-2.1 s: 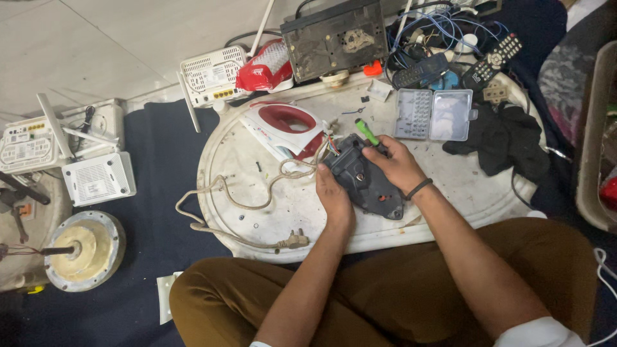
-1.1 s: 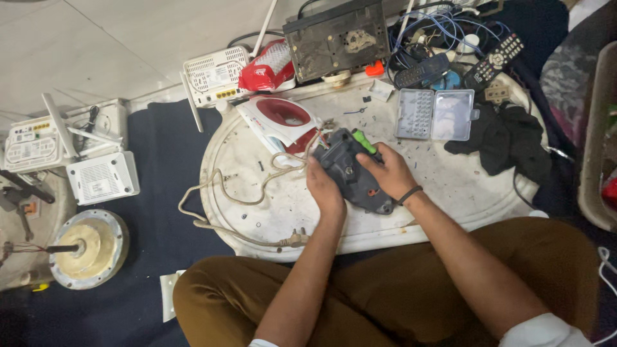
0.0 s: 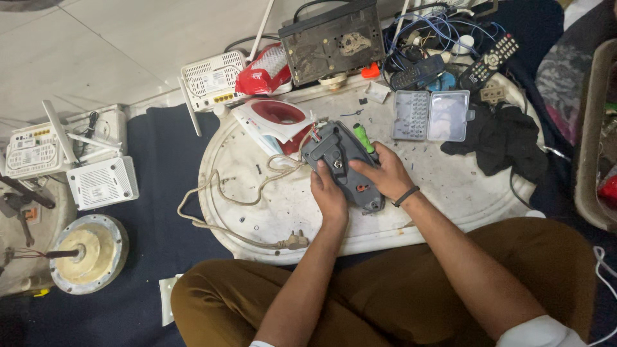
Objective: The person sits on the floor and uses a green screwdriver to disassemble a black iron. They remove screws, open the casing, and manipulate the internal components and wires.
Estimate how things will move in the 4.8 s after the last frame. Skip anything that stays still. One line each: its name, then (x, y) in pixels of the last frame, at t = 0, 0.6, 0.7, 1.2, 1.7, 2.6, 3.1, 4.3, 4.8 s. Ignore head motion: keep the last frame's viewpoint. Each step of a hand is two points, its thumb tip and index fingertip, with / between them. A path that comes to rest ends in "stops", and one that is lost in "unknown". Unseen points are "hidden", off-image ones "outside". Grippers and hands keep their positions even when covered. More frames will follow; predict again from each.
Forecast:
green-handled screwdriver: (365, 140) (366, 138) (368, 135) (371, 137) (379, 136) (370, 145) (368, 146) (371, 135) (392, 121)
dark gray iron base cover: (344, 167) (351, 168) (353, 167) (362, 169) (367, 166) (360, 172) (347, 166) (342, 156) (346, 148)
left hand: (319, 164)/(332, 161) (329, 166)/(337, 163) (333, 164)/(339, 159) (320, 160)/(327, 153) (325, 163)/(331, 155) (329, 163)/(336, 160) (306, 160)/(319, 155) (291, 160)/(305, 145) (350, 167)/(328, 149)
right hand: (352, 165)/(359, 156) (361, 153)/(363, 152) (363, 152)/(365, 151) (367, 154)/(368, 150) (373, 151)/(371, 142) (365, 150)/(378, 150) (362, 150)/(381, 159) (367, 182)/(363, 152) (374, 166)/(373, 138)

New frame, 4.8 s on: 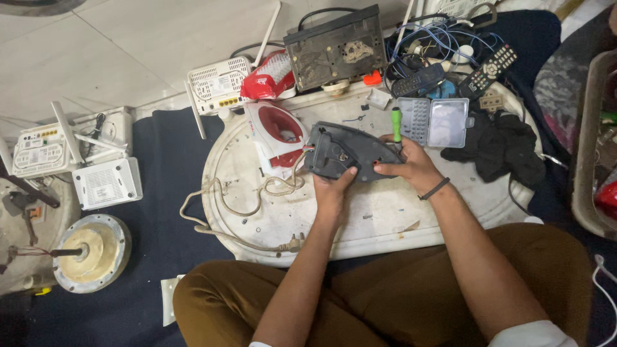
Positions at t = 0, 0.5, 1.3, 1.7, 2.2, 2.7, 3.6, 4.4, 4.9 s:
green-handled screwdriver: (396, 126) (393, 129) (375, 138) (378, 142) (377, 139) (382, 127) (389, 124) (396, 125) (391, 130)
dark gray iron base cover: (351, 152) (348, 152) (344, 157) (346, 157) (345, 156) (344, 154) (342, 150) (345, 138) (340, 142)
left hand: (354, 170)/(333, 153) (352, 170)/(329, 152) (323, 164)/(317, 152) (321, 164)/(320, 152) (322, 163)/(320, 150) (319, 164)/(317, 152) (326, 161)/(318, 146) (339, 160)/(332, 144) (356, 164)/(329, 146)
right hand: (377, 170)/(377, 143) (373, 180)/(377, 141) (370, 189)/(374, 137) (370, 187)/(374, 142) (370, 185)/(376, 137) (372, 179)/(373, 141) (380, 162)/(378, 147) (386, 157)/(381, 142) (375, 169)/(374, 151)

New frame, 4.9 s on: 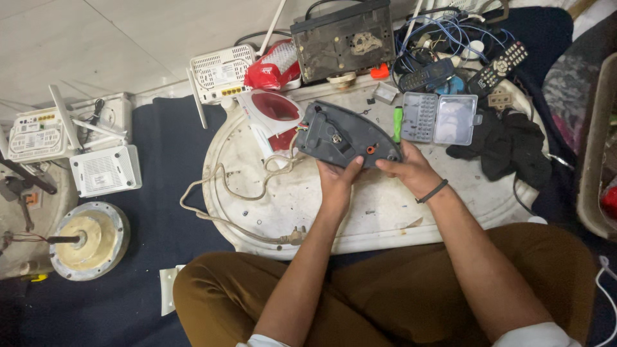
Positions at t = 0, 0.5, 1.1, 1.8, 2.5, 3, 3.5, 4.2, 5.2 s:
green-handled screwdriver: (397, 124) (390, 125) (373, 131) (407, 116) (445, 92) (435, 101) (430, 107) stops
dark gray iron base cover: (345, 136) (347, 139) (345, 150) (365, 138) (382, 129) (377, 132) (371, 133) stops
left hand: (360, 158)/(333, 139) (357, 160)/(337, 140) (326, 157)/(337, 142) (296, 159)/(318, 141) (310, 158)/(329, 150) (307, 158)/(331, 152) (305, 158)/(331, 148) stops
right hand: (379, 164)/(379, 146) (380, 168)/(374, 143) (365, 181)/(379, 133) (389, 154)/(394, 129) (424, 118)/(423, 104) (415, 122)/(405, 114) (409, 124)/(402, 113) (403, 128)/(399, 117) (404, 130)/(397, 119)

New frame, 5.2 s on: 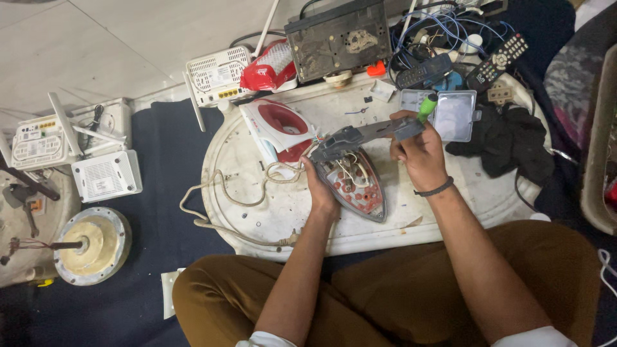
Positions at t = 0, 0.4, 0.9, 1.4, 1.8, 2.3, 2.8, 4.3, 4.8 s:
green-handled screwdriver: (426, 108) (425, 108) (424, 109) (422, 111) (432, 96) (436, 102) (436, 102) (439, 117) (383, 136)
dark gray iron base cover: (364, 137) (365, 137) (365, 137) (364, 138) (377, 132) (379, 134) (378, 135) (374, 133) (365, 122)
metal iron soleplate with red sealant: (354, 184) (354, 184) (354, 184) (353, 184) (357, 187) (362, 186) (365, 187) (366, 186) (366, 181)
right hand: (400, 130)/(394, 119) (400, 129)/(394, 120) (400, 130)/(393, 120) (397, 131)/(393, 122) (407, 126)/(401, 112) (414, 131)/(411, 124) (412, 130)/(407, 118) (425, 124)/(421, 125) (374, 143)/(370, 134)

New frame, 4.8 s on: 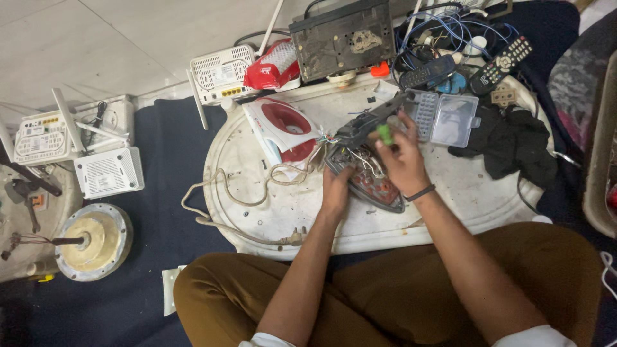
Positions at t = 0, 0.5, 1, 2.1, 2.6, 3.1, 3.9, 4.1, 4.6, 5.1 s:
green-handled screwdriver: (387, 136) (363, 173) (362, 165) (368, 157) (362, 165) (368, 158) (379, 152) (395, 162) (370, 159) (372, 159)
left hand: (352, 167)/(353, 158) (355, 168)/(356, 156) (361, 170)/(353, 153) (358, 168)/(350, 151) (332, 157)/(341, 146) (334, 156)/(342, 146) (337, 157)/(341, 150) stops
right hand: (377, 143)/(374, 134) (364, 167)/(357, 157) (364, 165)/(357, 156) (363, 163)/(366, 154) (359, 168)/(358, 158) (358, 164)/(366, 158) (364, 156)/(376, 149) (370, 148)/(376, 143) (354, 165)/(360, 156) (356, 166)/(367, 159)

